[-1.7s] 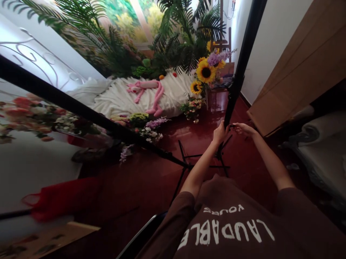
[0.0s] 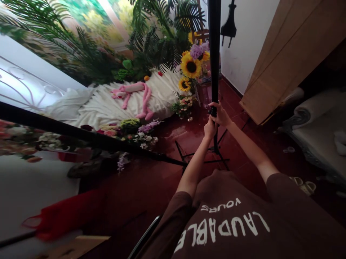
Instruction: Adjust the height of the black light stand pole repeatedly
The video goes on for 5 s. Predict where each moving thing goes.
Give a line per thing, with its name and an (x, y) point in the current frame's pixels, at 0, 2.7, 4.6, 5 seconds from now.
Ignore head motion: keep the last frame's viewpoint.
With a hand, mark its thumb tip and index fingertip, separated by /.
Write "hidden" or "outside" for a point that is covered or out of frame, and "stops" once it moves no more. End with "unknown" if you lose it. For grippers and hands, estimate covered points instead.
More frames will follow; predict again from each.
black light stand: (215, 97) (214, 106) stops
black light stand: (105, 142) (127, 147) (120, 148) (126, 146)

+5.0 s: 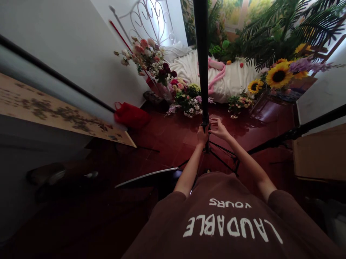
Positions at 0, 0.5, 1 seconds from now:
right hand: (209, 131)/(212, 120) (212, 131)/(213, 131) (214, 135)/(215, 133)

